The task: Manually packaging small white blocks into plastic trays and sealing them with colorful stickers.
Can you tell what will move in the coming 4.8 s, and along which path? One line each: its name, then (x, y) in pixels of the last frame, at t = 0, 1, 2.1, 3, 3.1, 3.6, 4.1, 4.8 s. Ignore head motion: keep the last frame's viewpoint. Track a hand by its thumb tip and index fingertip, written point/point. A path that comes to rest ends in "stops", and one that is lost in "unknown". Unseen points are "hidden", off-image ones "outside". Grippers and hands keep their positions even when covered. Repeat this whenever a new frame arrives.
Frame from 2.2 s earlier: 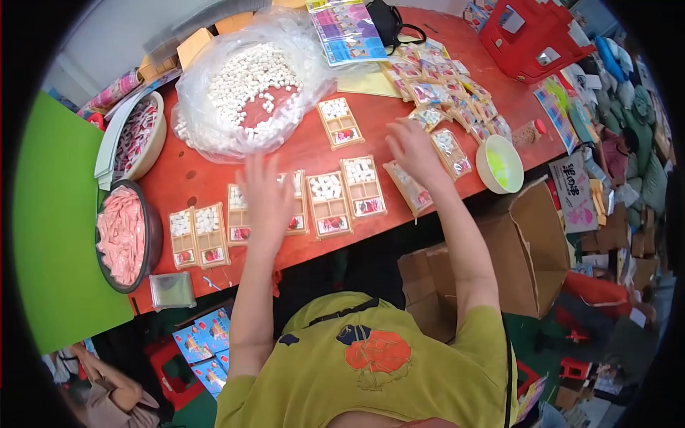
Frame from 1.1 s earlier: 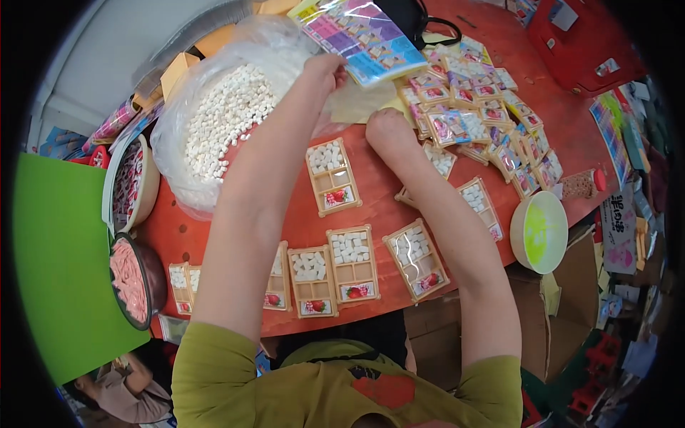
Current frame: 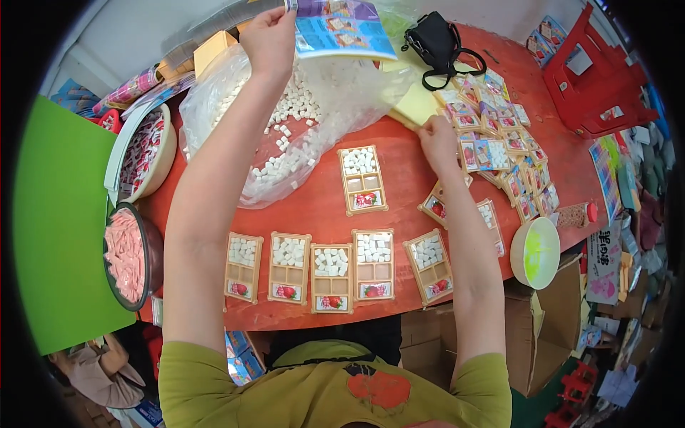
multicolored sticker sheet: (340, 29) (346, 337) outside (413, 382) (409, 381) (413, 385) (193, 202) (209, 157)
yellow sticker strip: hidden (325, 175) (312, 328) (390, 354) (383, 354) (383, 373) (237, 186) (262, 165)
pink sticker strip: hidden (380, 224) (341, 362) (402, 365) (395, 364) (397, 376) (216, 178) (235, 162)
left hand: (293, 11)/(288, 9) (340, 256)/(357, 228) (291, 309)/(310, 276) (365, 357)/(376, 349) (362, 359)/(370, 347) (357, 361)/(362, 357) (234, 192)/(243, 179) (234, 191)/(242, 184)
right hand: (418, 127)/(426, 128) (493, 311)/(479, 292) (488, 394)/(491, 404) (498, 338)/(497, 331) (496, 337)/(496, 330) (531, 316)/(535, 306) (206, 153)/(195, 138) (232, 190)/(234, 187)

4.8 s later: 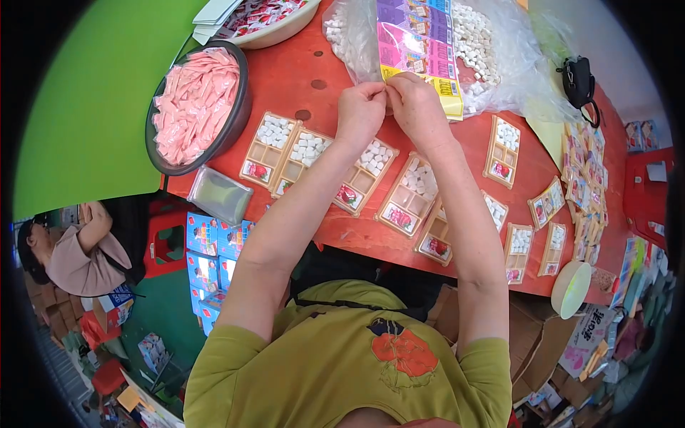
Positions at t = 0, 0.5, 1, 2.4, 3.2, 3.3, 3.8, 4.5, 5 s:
multicolored sticker sheet: (417, 45) (411, 42) (411, 43) (398, 64) stops
yellow sticker strip: (433, 86) (431, 83) (429, 80) (417, 208) (274, 240) (273, 240) (251, 240) (274, 170) (270, 152)
tan plastic tray of white blocks: (302, 159) (302, 159) (302, 159) (302, 159) (305, 164) (304, 164) (315, 169) (289, 203) (289, 203)
left hand: (383, 91)/(392, 89) (379, 87)/(387, 85) (377, 82)/(385, 82) (388, 209)/(410, 206) (257, 236)/(269, 229) (256, 240)/(268, 234) (221, 236)/(233, 229) (246, 157)/(254, 156) (248, 142)/(235, 130)
right hand: (390, 89)/(392, 88) (391, 84)/(390, 79) (384, 81)/(385, 80) (379, 237)/(378, 231) (290, 198)/(283, 180) (293, 196)/(286, 179) (309, 193)/(306, 176) (305, 183)/(312, 151) (301, 157)/(289, 153)

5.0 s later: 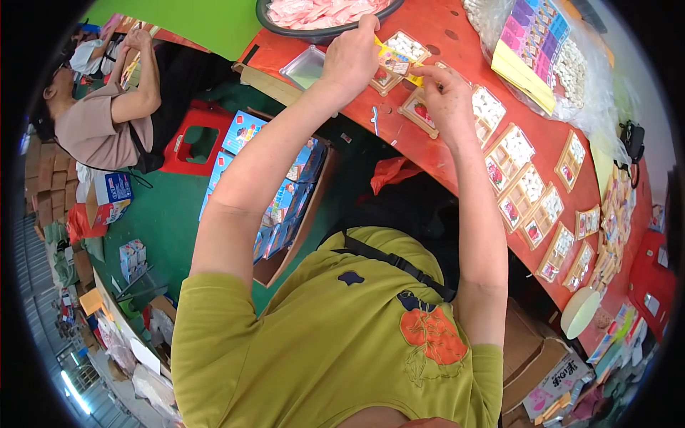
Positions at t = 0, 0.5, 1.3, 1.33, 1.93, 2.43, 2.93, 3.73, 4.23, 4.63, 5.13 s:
left hand: (375, 45)/(369, 28) (369, 38)/(373, 28) (377, 46)/(380, 38) (377, 46)/(380, 39) (381, 56)/(355, 56) (381, 61)/(358, 63) (387, 61)/(371, 53) (386, 61)/(369, 62) stops
right hand: (426, 79)/(416, 71) (417, 73)/(407, 65) (410, 85)/(395, 73) (409, 85)/(395, 73) (402, 83)/(393, 75) (400, 82)/(397, 76) (417, 82)/(410, 75) (431, 66)/(431, 63) (416, 59)/(429, 66) (414, 57)/(421, 59) (417, 57)/(416, 57)

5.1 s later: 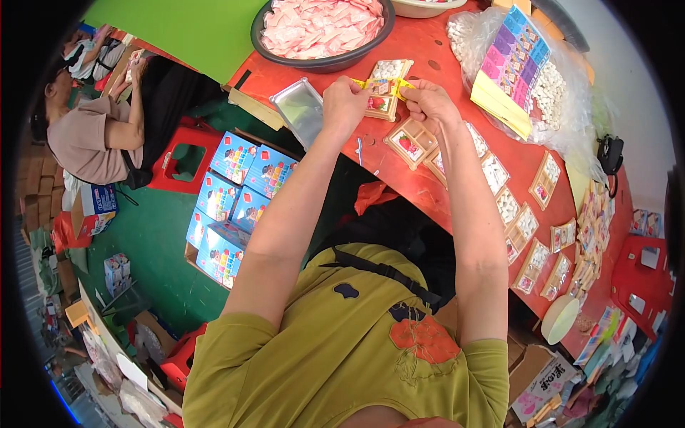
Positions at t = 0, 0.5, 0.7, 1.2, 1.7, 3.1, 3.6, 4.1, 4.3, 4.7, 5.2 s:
yellow sticker strip: (383, 88) (386, 85) (395, 88) (449, 121) (448, 159) (425, 231) (437, 281) (438, 284) (433, 275) (452, 220) hidden
tan plastic tray of white blocks: (384, 89) (387, 83) (400, 85) (453, 114) (458, 151) (450, 252) (453, 296) (444, 298) (451, 299) (480, 222) (590, 270)
left hand: (370, 90)/(356, 95) (376, 89)/(361, 90) (384, 89)/(367, 87) (432, 116)/(433, 110) (441, 160)/(443, 160) (419, 228)/(440, 226) (422, 277)/(442, 279) (422, 285)/(438, 285) (427, 280)/(441, 275) (447, 226)/(453, 204) (440, 201)/(448, 189)
right hand: (400, 88)/(400, 88) (403, 86)/(405, 86) (421, 92)/(421, 90) (470, 130)/(467, 127) (472, 161)/(471, 158) (476, 245)/(470, 241) (478, 290)/(471, 282) (448, 287)/(449, 278) (448, 285)/(444, 274) (465, 226)/(483, 204) (587, 260)/(593, 270)

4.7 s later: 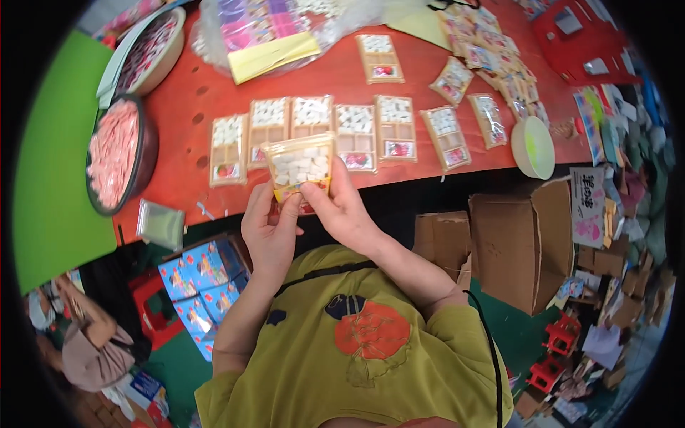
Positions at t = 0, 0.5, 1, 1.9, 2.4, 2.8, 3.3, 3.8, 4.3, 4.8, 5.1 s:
multicolored sticker sheet: (264, 32) (264, 32) (264, 32) (254, 19) (252, 18) (252, 19) (252, 21) (254, 21) (262, 23) (251, 34) (251, 34)
pink sticker strip: (263, 35) (263, 35) (263, 35) (271, 36) (272, 37) (272, 37) (270, 38) (271, 38) (344, 6) (253, 38) (172, 93)
tan plastic tray of white blocks: (301, 174) (517, 80) (503, 66) hidden hidden hidden hidden hidden hidden hidden hidden
left hand: (298, 200)/(287, 178) (281, 184)/(280, 168) (253, 162)/(250, 153) (240, 61)/(229, 67) (241, 60)/(241, 57) (240, 61)/(241, 59) (238, 62)/(241, 59) (238, 62)/(241, 58) (232, 63)/(232, 64) (239, 25)/(267, 31) (140, 116)/(151, 107)
right hand: (305, 187)/(310, 150) (506, 76)/(522, 78) (494, 68)/(517, 66) (248, 48)/(248, 44) (238, 52)/(242, 54) (239, 52)/(242, 52) (239, 53)/(240, 51) (237, 56)/(238, 53) outside (265, 44)/(263, 31) (229, 126)/(220, 98)

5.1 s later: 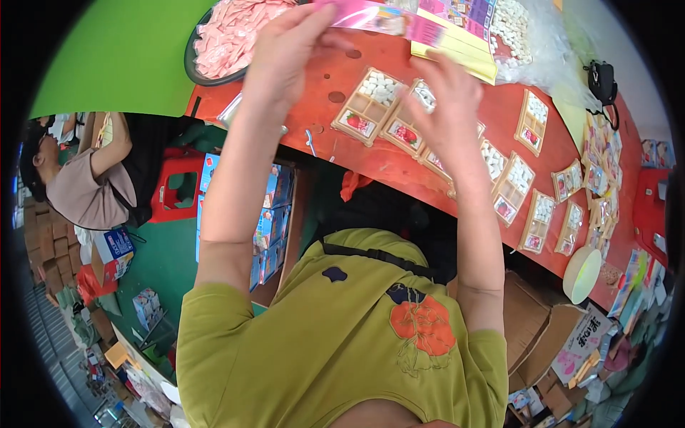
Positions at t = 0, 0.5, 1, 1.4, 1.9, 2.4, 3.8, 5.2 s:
pink sticker strip: (375, 18) (298, 33) (313, 40) (337, 48) (342, 37) (325, 44) (339, 119) (347, 158)
tan plastic tray of white blocks: (369, 105) (360, 94) (357, 100) (363, 104) (342, 90) (337, 92) (337, 92) (337, 158)
left hand: (328, 12)/(341, 13) (234, 48)/(252, 47) (252, 51)/(270, 47) (280, 53)/(295, 51) (284, 44)/(299, 42) (280, 53)/(286, 49) (316, 118)/(312, 115) (330, 161)/(337, 158)
right hand: (403, 91)/(414, 60) (350, 128)/(360, 85) (349, 128)/(365, 70) (358, 137)/(375, 81) (329, 119)/(342, 83) (380, 81)/(385, 67) (372, 147)/(355, 130) (379, 163)/(361, 154)

